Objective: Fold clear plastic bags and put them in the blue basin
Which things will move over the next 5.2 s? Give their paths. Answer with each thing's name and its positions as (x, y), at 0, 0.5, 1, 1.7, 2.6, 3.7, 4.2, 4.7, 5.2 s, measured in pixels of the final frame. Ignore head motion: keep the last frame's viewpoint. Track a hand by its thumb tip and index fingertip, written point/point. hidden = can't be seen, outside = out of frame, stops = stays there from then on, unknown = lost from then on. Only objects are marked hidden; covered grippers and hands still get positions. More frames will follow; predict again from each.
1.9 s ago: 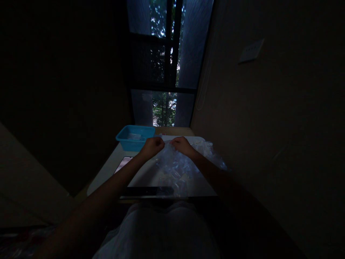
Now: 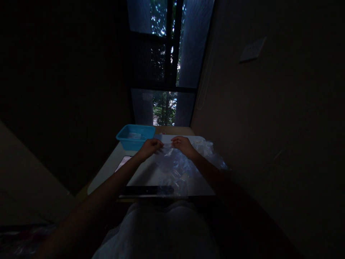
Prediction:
left hand: (164, 144)/(162, 146) (164, 146)/(164, 147) (165, 143)/(164, 145) (164, 142)/(162, 143) (166, 143)/(166, 142) (165, 147)/(163, 150) (163, 148)/(164, 147) (160, 148)/(162, 146) (158, 150)/(161, 151)
right hand: (172, 145)/(171, 142) (168, 144)/(167, 143) (168, 149)/(167, 150) (168, 152)/(170, 156) (167, 152)/(168, 154) (169, 148)/(172, 151) (171, 148)/(173, 150) (172, 148)/(173, 148) (175, 149)/(174, 146)

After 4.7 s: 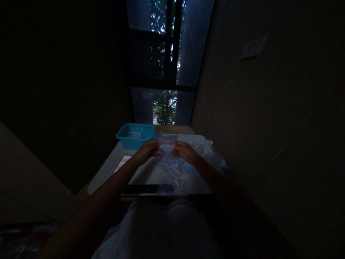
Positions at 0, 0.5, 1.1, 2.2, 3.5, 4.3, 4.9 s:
clear plastic bag: (168, 147) (167, 152) (166, 152) (165, 157) (166, 157) (166, 155) (163, 155)
left hand: (160, 147)/(162, 144) (159, 149)/(161, 150) (157, 148)/(160, 143) (162, 153)/(161, 157) (161, 151)/(162, 153) (165, 156)/(161, 158) (162, 150)/(158, 152)
right hand: (173, 146)/(173, 147) (175, 148)/(174, 145) (172, 150)/(173, 147) (168, 152)/(168, 155) (171, 154)/(170, 156) (171, 155)/(169, 148) (169, 152)/(171, 154)

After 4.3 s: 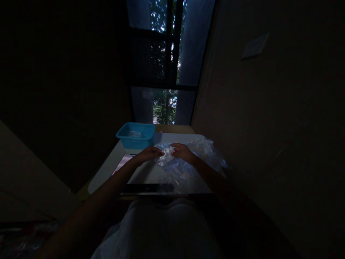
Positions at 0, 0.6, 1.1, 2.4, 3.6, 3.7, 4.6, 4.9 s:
right hand: (171, 154)/(169, 147) (169, 152)/(172, 153) (166, 152)/(169, 155) (169, 156)/(173, 157) (176, 147)/(176, 145) (175, 149)/(176, 147) (169, 150)/(170, 149) (171, 148)/(176, 143)

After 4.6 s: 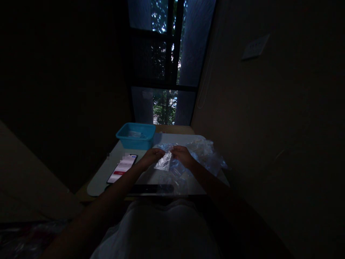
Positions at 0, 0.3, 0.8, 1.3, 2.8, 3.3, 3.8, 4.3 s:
clear plastic bag: (164, 160) (165, 160) (165, 159) (166, 152) (166, 157) (166, 162) (166, 163) (165, 158)
left hand: (165, 154)/(164, 157) (165, 153)/(164, 156) (164, 152)/(163, 154) (166, 155)/(164, 144) (164, 154)/(163, 148) (168, 155)/(166, 153) (167, 153)/(164, 156) (163, 150)/(158, 155)
right hand: (170, 150)/(170, 150) (171, 149)/(176, 144) (169, 151)/(171, 145) (169, 153)/(167, 150) (170, 151)/(169, 153) (168, 153)/(170, 157) stops

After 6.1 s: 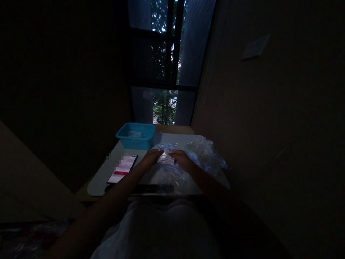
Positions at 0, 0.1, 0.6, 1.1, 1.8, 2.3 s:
clear plastic bag: (167, 158) (167, 158) (168, 155) (169, 156) (166, 151) (162, 145)
left hand: (165, 151)/(164, 155) (165, 152)/(165, 155) (164, 156)/(162, 156) (170, 159)/(169, 159) (156, 149)/(155, 150) (124, 135)/(123, 132)
right hand: (168, 154)/(169, 155) (168, 154)/(169, 155) (171, 151)/(172, 153) (170, 151)/(171, 152) (171, 150)/(172, 151) (166, 143)/(167, 145)

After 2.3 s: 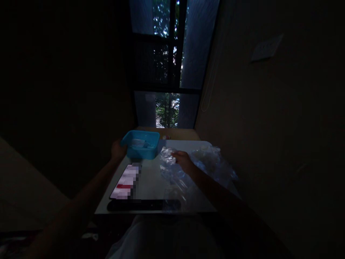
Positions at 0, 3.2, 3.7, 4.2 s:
clear plastic bag: (168, 156) hidden (141, 143) (141, 143)
blue plastic basin: (141, 145) (155, 149) (154, 147) hidden
left hand: (127, 145)/(126, 141) (136, 141)/(138, 139) (135, 141)/(138, 140) unknown

